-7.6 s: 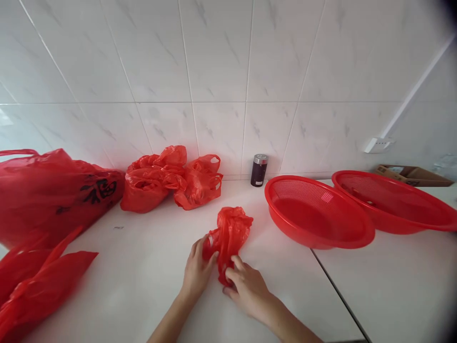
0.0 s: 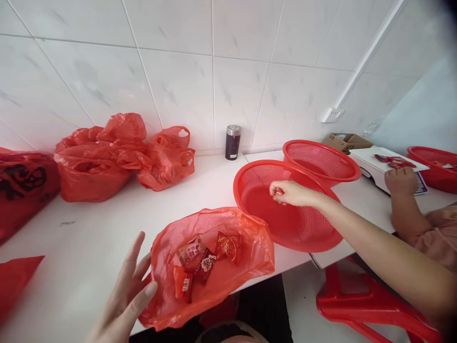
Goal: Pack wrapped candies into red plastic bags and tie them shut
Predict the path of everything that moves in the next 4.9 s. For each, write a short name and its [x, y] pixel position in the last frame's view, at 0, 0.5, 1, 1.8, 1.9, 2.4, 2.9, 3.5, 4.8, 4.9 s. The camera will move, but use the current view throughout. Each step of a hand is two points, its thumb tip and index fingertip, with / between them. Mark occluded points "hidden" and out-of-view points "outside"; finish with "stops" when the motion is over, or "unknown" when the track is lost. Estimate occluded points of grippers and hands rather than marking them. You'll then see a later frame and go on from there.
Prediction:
small red plastic bag: [211, 262] [213, 277] [158, 256] [170, 279] [164, 278] [177, 240] [188, 249] [185, 232] [196, 222] [196, 222]
handful of wrapped candies: [193, 264] [204, 267] hidden hidden hidden hidden hidden hidden hidden hidden
right hand: [273, 201]/[273, 200] [257, 243]/[247, 239] [250, 184]/[231, 174] [161, 208]/[158, 195] [172, 205]/[178, 198] [173, 193]/[158, 188] [187, 202]/[184, 207] [209, 186]/[200, 178] [208, 198]/[206, 203] [209, 198]/[207, 203]

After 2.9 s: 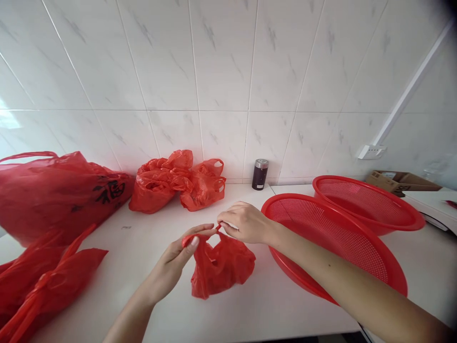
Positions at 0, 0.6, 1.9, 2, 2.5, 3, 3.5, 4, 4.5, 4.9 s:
small red plastic bag: [221, 265] [216, 251] [223, 246] [223, 246] [224, 244] [226, 244] [225, 244] [222, 244] [221, 246] [226, 255]
left hand: [198, 237]/[214, 229] [192, 268]/[195, 247] [215, 228]/[218, 223] [215, 227]/[219, 224] [214, 229]/[217, 227] [214, 232]/[215, 232] [213, 226]/[215, 234] [210, 225]/[211, 236] [208, 226]/[210, 233] [215, 242]/[221, 244]
right hand: [223, 222]/[220, 227] [240, 212]/[232, 203] [236, 224]/[234, 229] [237, 224]/[234, 228] [239, 224]/[236, 227] [237, 223]/[235, 221] [236, 226]/[235, 229] [238, 227]/[234, 226] [232, 227]/[230, 232] [225, 227]/[220, 225]

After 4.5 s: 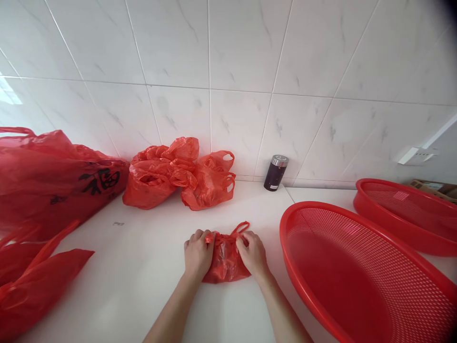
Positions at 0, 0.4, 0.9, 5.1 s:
small red plastic bag: [226, 260] [233, 279] [221, 288] [70, 293]
left hand: [212, 234]/[213, 242] [220, 259]/[227, 262] [192, 283]/[200, 278] unknown
right hand: [241, 238]/[238, 243] [235, 241]/[227, 237] [244, 236]/[237, 231] [224, 266]/[217, 263]

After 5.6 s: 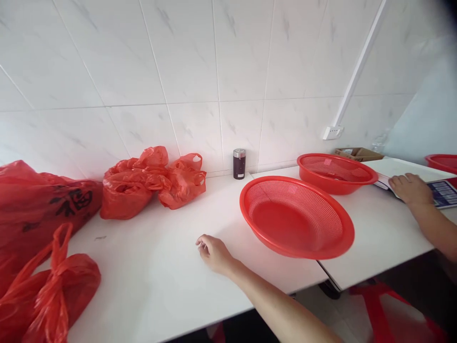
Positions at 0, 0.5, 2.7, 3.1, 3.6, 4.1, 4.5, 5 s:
bundle of red plastic bags: [183, 183] [183, 183] [211, 218] [211, 192] [207, 191] [205, 191] [195, 189] [195, 182]
right hand: [203, 252]/[196, 250] [296, 268]/[293, 260] unknown

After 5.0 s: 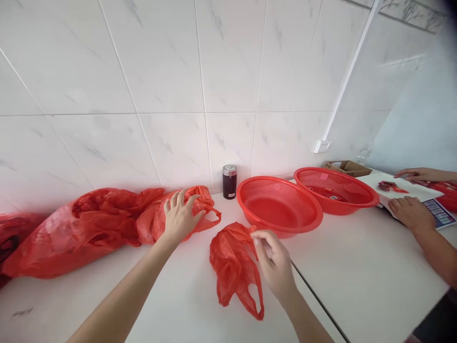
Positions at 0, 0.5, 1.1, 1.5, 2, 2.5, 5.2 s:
bundle of red plastic bags: [175, 215] [172, 230] [168, 233] [158, 225] [154, 236] stops
empty red plastic bag: [234, 264] [230, 267] [230, 267] [230, 267] [230, 267] [239, 303] hidden
crumpled red plastic bag: hidden hidden [215, 210] [223, 213] [221, 213] [225, 219] hidden
red plastic colander basket: [336, 191] [336, 191] [336, 191] [336, 191] [336, 191] [336, 191] [233, 237]
left hand: [198, 207]/[195, 195] [174, 212]/[177, 205] [172, 209]/[168, 207] [195, 234]/[195, 219] [180, 230]/[189, 218] [227, 296]/[237, 286] unknown

